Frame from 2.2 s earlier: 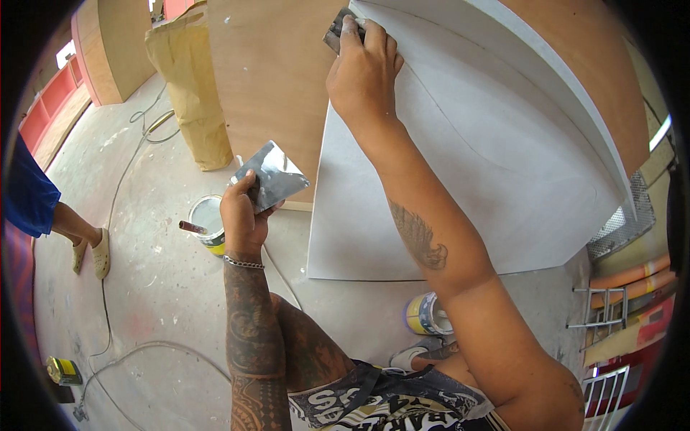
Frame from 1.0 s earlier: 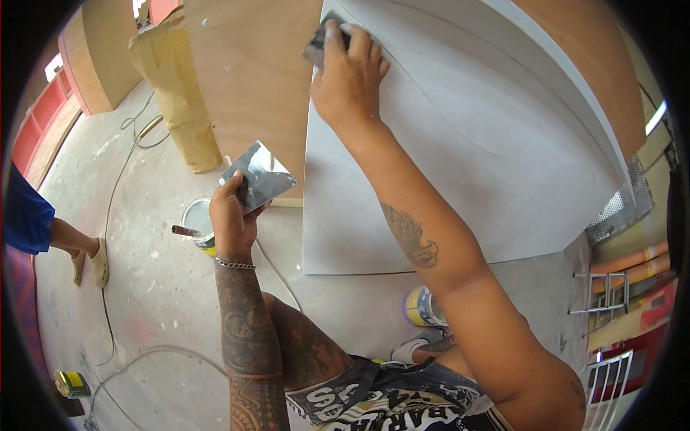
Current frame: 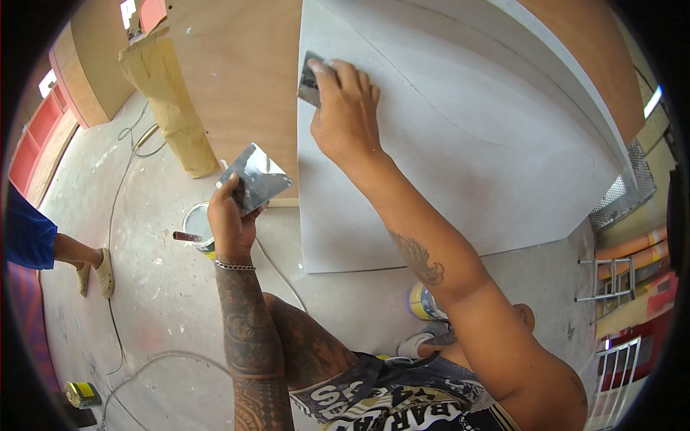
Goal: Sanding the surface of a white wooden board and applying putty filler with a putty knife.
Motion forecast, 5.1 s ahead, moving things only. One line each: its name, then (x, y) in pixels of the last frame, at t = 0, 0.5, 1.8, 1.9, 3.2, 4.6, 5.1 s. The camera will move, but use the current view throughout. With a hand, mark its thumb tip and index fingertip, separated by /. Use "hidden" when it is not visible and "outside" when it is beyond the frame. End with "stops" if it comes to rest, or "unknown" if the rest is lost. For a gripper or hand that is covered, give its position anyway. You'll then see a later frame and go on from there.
putty-stained metal scraper with grip: (314, 80) (299, 87) (292, 73) (298, 67) (290, 117) (325, 115) (297, 98)
right hand: (328, 96)/(325, 60) (313, 107)/(308, 67) (309, 83)/(304, 43) (310, 88)/(304, 49) (309, 136)/(292, 99) (337, 134)/(330, 99) (311, 117)/(304, 79)

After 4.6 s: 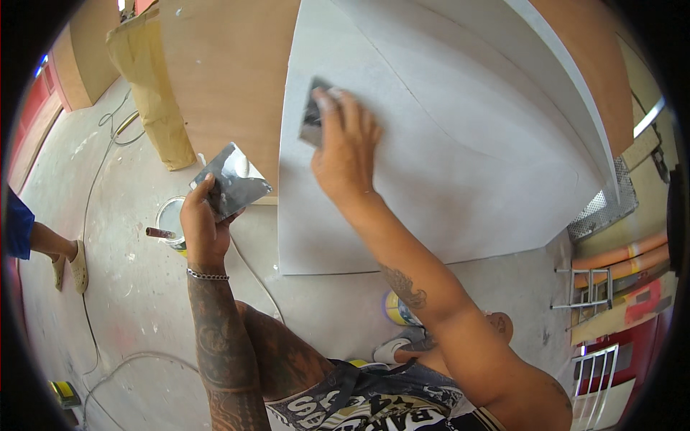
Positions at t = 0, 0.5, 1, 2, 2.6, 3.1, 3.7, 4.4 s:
shiny metal putty scraper: hidden (235, 178) (236, 176) (257, 204) (249, 190) stops
putty-stained metal scraper with grip: (315, 112) (286, 91) (312, 84) (358, 252) (370, 75) (313, 110) (315, 117) (349, 64)
right hand: (326, 133)/(322, 95) (299, 113)/(296, 71) (318, 108)/(324, 68) (369, 253)/(338, 245) (373, 102)/(386, 64) (324, 136)/(320, 90) (333, 131)/(333, 94) (353, 87)/(369, 44)

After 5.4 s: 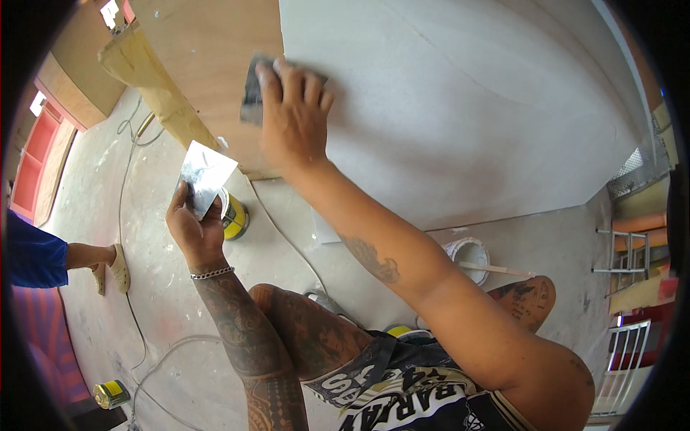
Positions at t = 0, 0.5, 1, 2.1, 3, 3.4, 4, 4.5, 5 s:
shiny metal putty scraper: (206, 176) (216, 173) (278, 184) (214, 163) (187, 177) (191, 176) (203, 179) (327, 183) (285, 174)
putty-stained metal scraper with grip: (257, 89) (337, 49) (315, 194) (373, 78) (300, 59) (381, 129) (272, 145) (378, 220) (424, 107)
left hand: (182, 184)/(192, 173) (189, 181)/(201, 170) (254, 169)/(270, 165) (200, 177)/(205, 165) (165, 191)/(173, 179) (169, 192)/(176, 179) (177, 189)/(188, 176) (310, 202)/(316, 177) (270, 194)/(277, 172)
right hand: (274, 111)/(272, 68) (326, 73)/(357, 36) (329, 205)/(299, 171) (355, 95)/(397, 67) (295, 83)/(322, 41) (375, 145)/(390, 112) (276, 167)/(273, 123) (395, 222)/(387, 203) (413, 121)/(430, 101)

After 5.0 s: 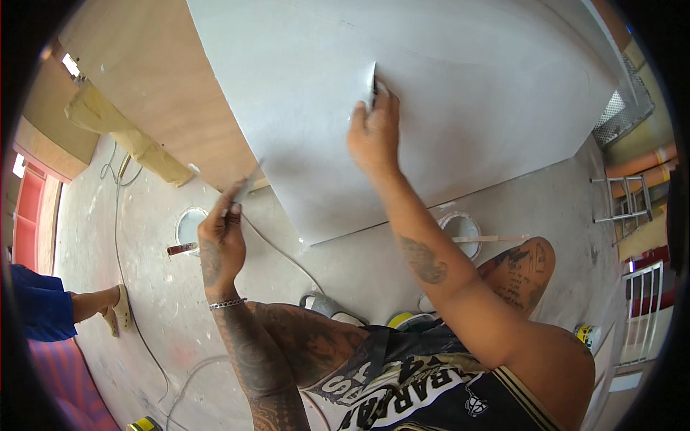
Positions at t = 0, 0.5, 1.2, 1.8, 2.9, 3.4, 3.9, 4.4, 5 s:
shiny metal putty scraper: (247, 185) (168, 195) (174, 212) (183, 203) (324, 202) (272, 195) (178, 203) (171, 208) (175, 210)
putty-stained metal scraper with grip: (371, 88) (372, 111) (222, 173) (383, 121) (365, 208) (361, 97) (395, 101) (226, 181) (234, 165)
left hand: (237, 207)/(239, 185) (158, 215)/(163, 204) (152, 228)/(158, 213) (161, 220)/(171, 203) (315, 216)/(334, 189) (262, 214)/(270, 192) (161, 217)/(165, 205) (155, 225)/(162, 211) (151, 226)/(159, 208)
right hand: (362, 105)/(375, 81) (362, 125)/(374, 96) (240, 194)/(219, 157) (366, 140)/(382, 111) (384, 205)/(369, 194) (347, 117)/(376, 87) (383, 122)/(400, 94) (236, 196)/(227, 163) (242, 184)/(244, 148)

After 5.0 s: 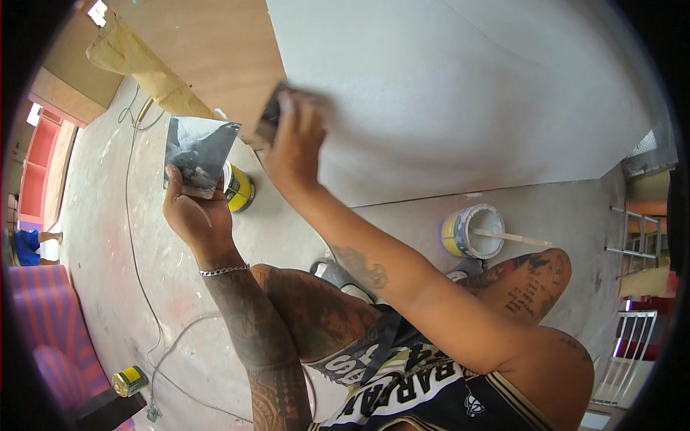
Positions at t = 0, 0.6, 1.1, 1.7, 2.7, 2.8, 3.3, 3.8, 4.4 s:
shiny metal putty scraper: (199, 154) (335, 170) (338, 165) (223, 139) (316, 170) (358, 184) (418, 210) (415, 197) (437, 244)
putty-stained metal scraper with grip: (273, 113) (378, 181) (437, 135) (425, 112) (415, 154) (407, 201) (468, 201) (465, 243) (489, 232)
left hand: (169, 168)/(181, 151) (308, 152)/(325, 152) (317, 179)/(338, 164) (207, 149)/(213, 139) (278, 162)/(294, 157) (334, 167)/(353, 165) (406, 193)/(406, 194) (400, 181)/(403, 182) (437, 226)/(435, 237)
right hand: (278, 135)/(287, 97) (376, 200)/(371, 173) (453, 147)/(445, 129) (416, 129)/(435, 104) (403, 185)/(401, 146) (400, 213)/(396, 197) (481, 207)/(473, 200) (471, 245)/(467, 238) (494, 241)/(491, 236)

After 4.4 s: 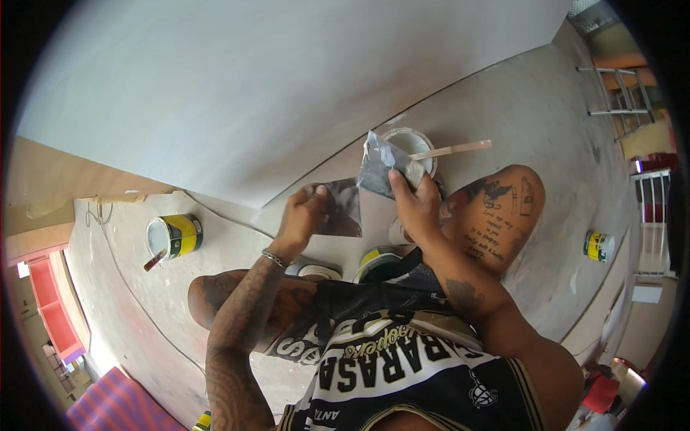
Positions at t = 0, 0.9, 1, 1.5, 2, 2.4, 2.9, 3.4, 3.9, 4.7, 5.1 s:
shiny metal putty scraper: (335, 207) (344, 195) (342, 190) (336, 172) (319, 182) (312, 187) (304, 186) (332, 189) (337, 195) (309, 203) (301, 207)
putty-stained metal scraper with grip: (386, 168) (410, 189) (408, 190) (409, 200) (357, 213) (372, 197) (359, 200) (363, 213) (357, 182) (329, 233) (352, 184)
left hand: (323, 190)/(332, 200) (347, 177)/(345, 190) (342, 170)/(342, 184) (334, 168)/(333, 161) (321, 196)/(321, 175) (320, 202)/(317, 184) (302, 188)/(301, 173) (339, 204)/(335, 177) (338, 208)/(335, 183) (308, 199)/(313, 222) (293, 196)/(291, 205)
right hand: (395, 176)/(393, 170) (411, 193)/(410, 183) (415, 190)/(413, 184) (416, 205)/(415, 198) (364, 218)/(361, 212) (378, 194)/(374, 190) (369, 196)/(363, 192) (361, 208)/(361, 223) (363, 185)/(366, 179) (330, 240)/(318, 217) (359, 181)/(354, 175)

